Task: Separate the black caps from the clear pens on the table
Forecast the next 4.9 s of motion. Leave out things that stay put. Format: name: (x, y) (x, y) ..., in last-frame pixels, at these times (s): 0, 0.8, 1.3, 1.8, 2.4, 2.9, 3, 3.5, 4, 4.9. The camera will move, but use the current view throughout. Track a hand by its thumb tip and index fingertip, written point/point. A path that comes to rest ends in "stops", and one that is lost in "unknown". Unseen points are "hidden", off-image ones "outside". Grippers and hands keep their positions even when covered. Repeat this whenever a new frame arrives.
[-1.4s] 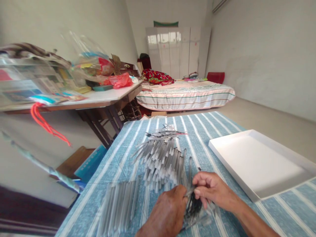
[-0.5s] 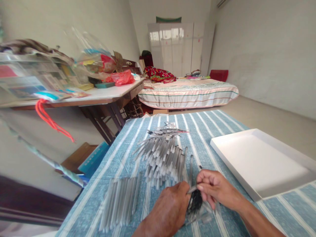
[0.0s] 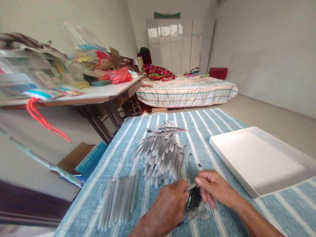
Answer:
clear pen barrel: (191, 187) (188, 175) (184, 179) (163, 157) (177, 161) (128, 160) hidden hidden hidden hidden
clear pen barrel: (190, 167) (190, 167) (190, 167) (190, 167) (190, 167) (190, 167) (190, 167) (190, 167) (190, 172) (191, 182)
black pen tip with refill: hidden hidden (195, 174) (199, 161) hidden hidden hidden hidden hidden hidden
left hand: (186, 193)/(187, 199) (183, 180)/(184, 186) (180, 183)/(180, 188) (166, 156)/(164, 156) (177, 145)/(175, 149) (129, 155)/(126, 160) (129, 167)/(124, 173) (167, 160)/(165, 164) unknown
right hand: (195, 181)/(199, 189) (196, 174)/(197, 173) (198, 171)/(201, 176) (200, 168)/(198, 170) (181, 171)/(187, 182) (192, 174)/(200, 180) (193, 175)/(201, 181) (201, 159)/(204, 168) (205, 155)/(205, 163) (196, 175)/(203, 185)

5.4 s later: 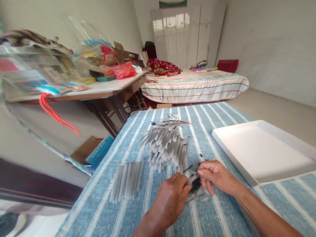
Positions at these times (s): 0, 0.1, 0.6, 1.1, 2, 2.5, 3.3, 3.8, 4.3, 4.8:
clear pen barrel: (192, 178) (192, 178) (191, 179) (191, 178) (191, 179) (161, 165) (139, 144) hidden hidden hidden
black pen tip with refill: hidden hidden hidden hidden (197, 174) (203, 159) (188, 171) (189, 168) hidden hidden
left hand: (189, 186)/(188, 192) (188, 185)/(188, 192) (188, 185)/(188, 192) (188, 185)/(187, 191) (187, 186)/(186, 193) (165, 163)/(163, 164) (139, 138)/(137, 143) (150, 160)/(147, 160) (184, 152)/(186, 153) (193, 153)/(189, 151)
right hand: (198, 172)/(203, 180) (197, 174)/(199, 177) (196, 172)/(199, 179) (196, 172)/(199, 179) (198, 171)/(204, 180) (206, 162)/(206, 162) (194, 174)/(201, 183) (198, 166)/(203, 173) (203, 161)/(205, 169) (203, 161)/(204, 169)

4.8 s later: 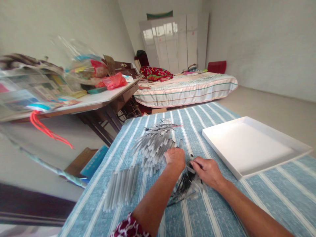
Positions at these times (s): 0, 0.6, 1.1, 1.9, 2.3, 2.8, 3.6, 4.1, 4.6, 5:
clear pen barrel: hidden (178, 162) (184, 175) (183, 176) (184, 176) (184, 178) (144, 172) (174, 156) (131, 157) (134, 168)
black pen tip with refill: hidden hidden hidden hidden hidden (190, 173) (195, 165) (188, 168) (181, 171) hidden
left hand: (185, 155)/(181, 154) (179, 176)/(184, 175) (178, 183)/(182, 185) (177, 184)/(180, 189) (177, 183)/(180, 188) (178, 185)/(180, 192) (149, 173)/(148, 176) (178, 155)/(178, 157) (135, 155)/(134, 161) (140, 170)/(137, 173)
right hand: (192, 162)/(195, 170) (192, 158)/(199, 171) (188, 171)/(191, 176) (188, 171)/(191, 176) (187, 173)/(189, 174) (188, 173)/(192, 175) (199, 160)/(204, 164) (180, 176)/(187, 186) (187, 172)/(194, 178) (191, 165)/(195, 171)

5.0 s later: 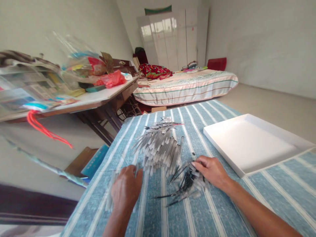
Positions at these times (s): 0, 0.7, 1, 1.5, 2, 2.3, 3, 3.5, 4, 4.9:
clear pen barrel: (136, 167) (141, 184) (143, 191) stops
clear pen barrel: hidden hidden hidden (186, 179) (186, 179) (186, 179) (187, 180) (150, 180) (179, 163) (116, 160)
black pen tip with refill: hidden hidden hidden hidden hidden hidden (194, 173) (200, 162) hidden hidden
left hand: (142, 169)/(138, 172) (191, 140)/(187, 139) (190, 168)/(192, 169) (180, 187)/(182, 192) (181, 186)/(182, 193) (180, 186)/(182, 192) (179, 187)/(181, 194) (153, 184)/(151, 188) (181, 160)/(178, 157) (117, 156)/(116, 157)
right hand: (194, 164)/(197, 169) (199, 154)/(201, 162) (200, 153)/(204, 167) (192, 170)/(197, 180) (192, 177)/(192, 174) (191, 175)/(193, 176) (194, 172)/(194, 172) (203, 159)/(206, 163) (183, 185)/(189, 190) (182, 186)/(190, 194)

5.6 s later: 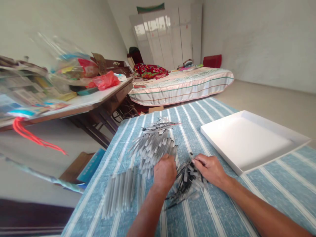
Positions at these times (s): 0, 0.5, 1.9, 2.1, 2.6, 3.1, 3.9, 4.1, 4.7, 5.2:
clear pen barrel: hidden hidden (188, 179) (187, 179) (186, 179) (187, 179) (187, 181) (182, 179) (157, 182) (180, 170)
black pen tip with refill: hidden hidden hidden hidden hidden hidden hidden (195, 167) (197, 159) hidden
left hand: (172, 163)/(174, 164) (181, 160)/(183, 161) (180, 187)/(184, 193) (180, 187)/(184, 194) (180, 187)/(183, 194) (181, 188)/(184, 193) (181, 187)/(183, 197) (178, 183)/(179, 195) (157, 187)/(156, 194) (177, 160)/(176, 161)
right hand: (193, 160)/(197, 169) (195, 158)/(198, 165) (191, 170)/(199, 181) (191, 175)/(192, 176) (191, 170)/(195, 178) (191, 171)/(195, 178) (192, 173)/(197, 177) (194, 169)/(194, 167) (201, 155)/(205, 160) (181, 185)/(190, 192)

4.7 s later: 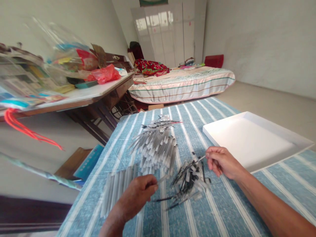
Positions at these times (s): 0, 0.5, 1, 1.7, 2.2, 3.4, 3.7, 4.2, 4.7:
clear pen barrel: (159, 181) (185, 169) (105, 143) hidden hidden hidden hidden hidden hidden
left hand: (159, 186)/(158, 193) (182, 159)/(180, 160) (112, 146)/(112, 151) (158, 164)/(159, 165) (176, 156)/(177, 156) (186, 185)/(188, 193) stops
right hand: (205, 154)/(209, 160) (185, 185)/(194, 192) (178, 214)/(187, 219) (198, 158)/(200, 164) (200, 157)/(201, 163) (196, 169)/(204, 179) (196, 168)/(201, 176) (196, 171)/(199, 177) (196, 166)/(195, 168)

